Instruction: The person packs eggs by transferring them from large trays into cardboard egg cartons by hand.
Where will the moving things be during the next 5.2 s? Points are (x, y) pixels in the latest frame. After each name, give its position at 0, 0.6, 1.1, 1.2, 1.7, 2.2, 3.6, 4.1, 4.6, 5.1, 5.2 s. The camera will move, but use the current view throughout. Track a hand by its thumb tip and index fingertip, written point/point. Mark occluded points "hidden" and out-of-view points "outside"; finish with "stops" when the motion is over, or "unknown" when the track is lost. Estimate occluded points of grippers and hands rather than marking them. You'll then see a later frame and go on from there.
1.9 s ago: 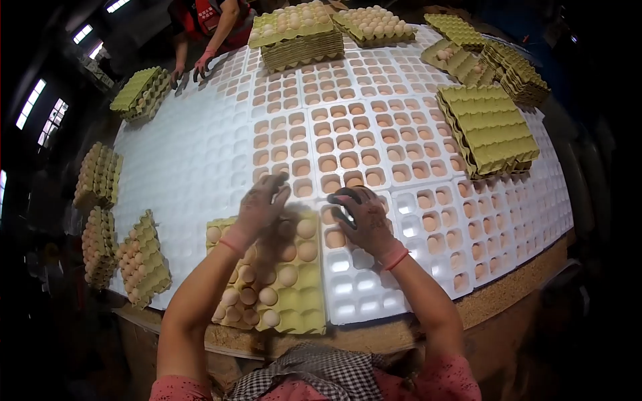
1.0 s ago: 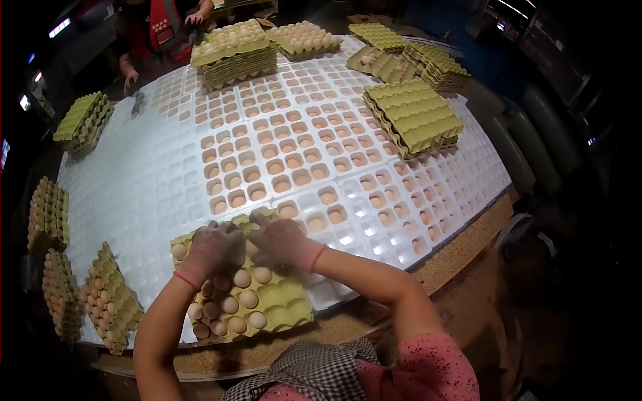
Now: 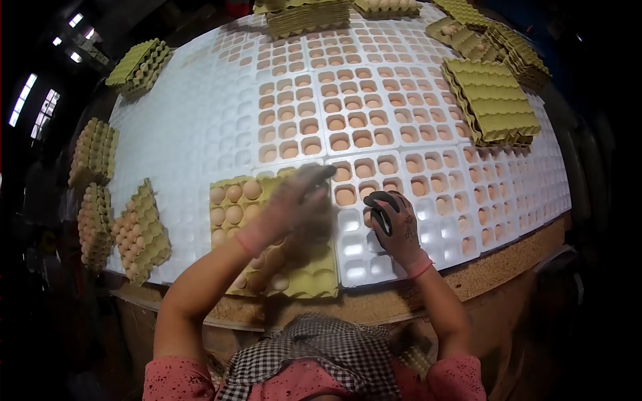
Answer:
brown egg: hidden (248, 239) (248, 233) (248, 231) (219, 247) hidden hidden hidden hidden hidden hidden
brown egg: hidden hidden hidden hidden hidden (253, 241) hidden (306, 255) hidden hidden hidden
left hand: (321, 193)/(325, 173) (236, 231)/(239, 207) (257, 254)/(267, 225) (240, 248)/(246, 215) (213, 250)/(227, 229) (356, 270)/(367, 246) (232, 247)/(238, 234) (253, 275)/(254, 249) (436, 243)/(437, 230) (258, 211)/(247, 184) (211, 199)/(200, 179)
right hand: (369, 217)/(367, 202) (269, 227)/(275, 202) (298, 218)/(300, 188) (297, 225)/(298, 195) (278, 265)/(282, 251) (382, 244)/(391, 226) (250, 238)/(245, 222) (311, 268)/(319, 243) (442, 225)/(449, 213) (304, 222)/(293, 206) (255, 207)/(241, 187)

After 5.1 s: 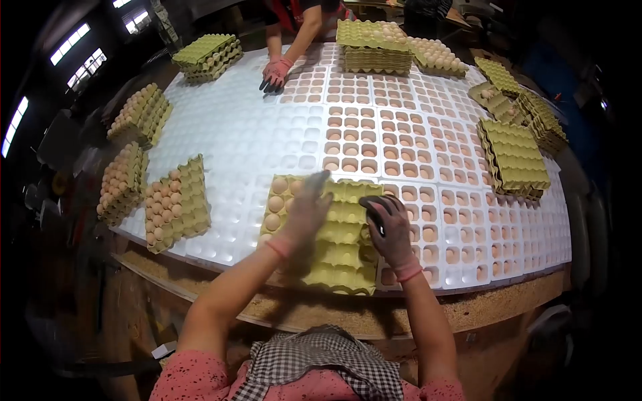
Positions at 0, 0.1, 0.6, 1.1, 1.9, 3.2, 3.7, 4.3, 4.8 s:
brown egg: (284, 246) (284, 246) (284, 246) (284, 246) (284, 246) (284, 246) (288, 235) (268, 158) hidden
brown egg: hidden hidden (274, 203) (274, 203) (390, 278) hidden hidden hidden hidden
brown egg: (293, 205) (293, 205) (293, 205) (329, 198) hidden hidden hidden hidden hidden
left hand: (333, 199)/(330, 175) (285, 182)/(278, 163) (273, 187)/(280, 168) (266, 209)/(275, 192) (377, 279)/(393, 257) (265, 233)/(276, 217) (254, 248)/(263, 228) (248, 193)/(249, 180) (269, 144)/(272, 131)
right hand: (373, 214)/(370, 198) (326, 198)/(320, 177) (296, 195)/(304, 181) (330, 213)/(342, 192) (453, 272)/(461, 260) (276, 274)/(272, 258) (276, 249)/(281, 224) (268, 166)/(271, 153) (288, 137)/(296, 127)

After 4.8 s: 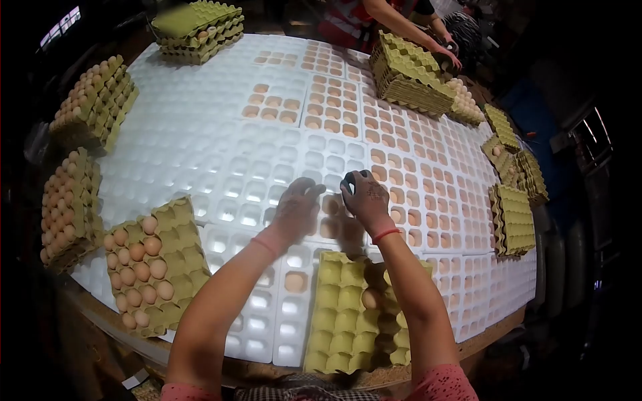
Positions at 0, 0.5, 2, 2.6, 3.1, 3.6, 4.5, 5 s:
green pulp egg tray: (366, 316) (366, 316) (446, 217) (513, 218) (517, 251) stops
stack of empty green trays: (513, 221) (513, 221) (513, 221) (510, 224) (510, 256) stops
olive tray with a few eggs: (503, 160) (503, 160) (503, 160) (503, 160) (503, 160) (501, 159) (413, 177) (413, 179)
left hand: (314, 204)/(320, 185) (296, 328)/(296, 304) (442, 245)/(426, 235) (505, 225)/(503, 210) (516, 273)/(514, 255) (450, 298)/(455, 280) (453, 303)/(459, 282) (489, 291)/(498, 271)
right hand: (340, 197)/(348, 182) (372, 315)/(373, 295) (516, 187)/(519, 179) (532, 236)/(537, 230) (545, 228)/(548, 224) (502, 184)/(507, 174) (433, 226)/(437, 205) (520, 277)/(517, 276)

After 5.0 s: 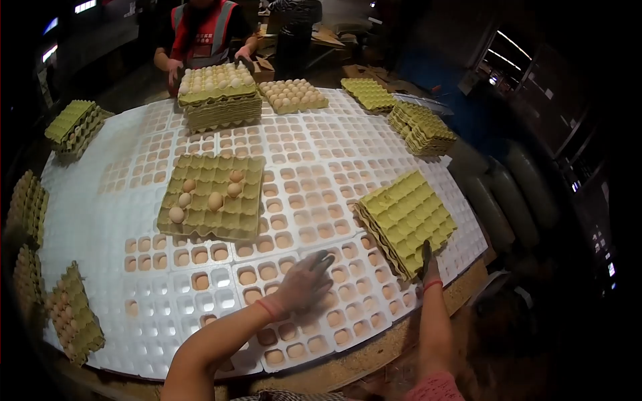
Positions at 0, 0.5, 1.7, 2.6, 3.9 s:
green pulp egg tray: (409, 217) (399, 224) (307, 278) stops
stack of empty green trays: (404, 225) (396, 230) (303, 283) stops
olive tray half full of eggs: (74, 313) (74, 313) (76, 317) (99, 337) (119, 338)
brown egg: hidden hidden hidden (74, 348) (109, 283)
left hand: (328, 288)/(330, 259) (217, 386)/(211, 367) (59, 337)/(59, 332) (77, 353)/(64, 331) (110, 296)/(106, 273)
right hand: (426, 244)/(428, 243) (420, 269)/(407, 260) (85, 317)/(88, 304) (106, 365)/(95, 347) (136, 290)/(139, 278)

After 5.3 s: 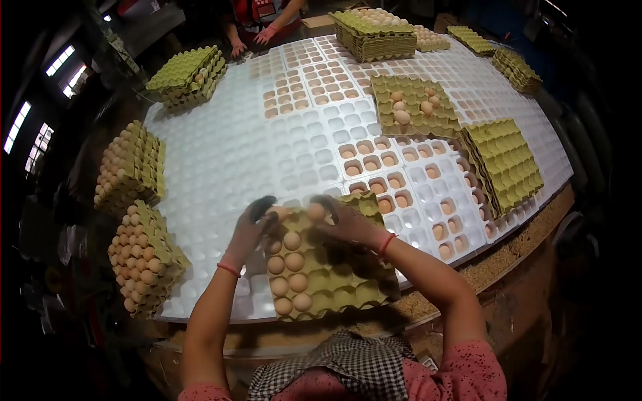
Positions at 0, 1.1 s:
left hand: (265, 213)/(269, 201) (442, 169)/(442, 157)
right hand: (313, 233)/(311, 205) (457, 159)/(456, 152)

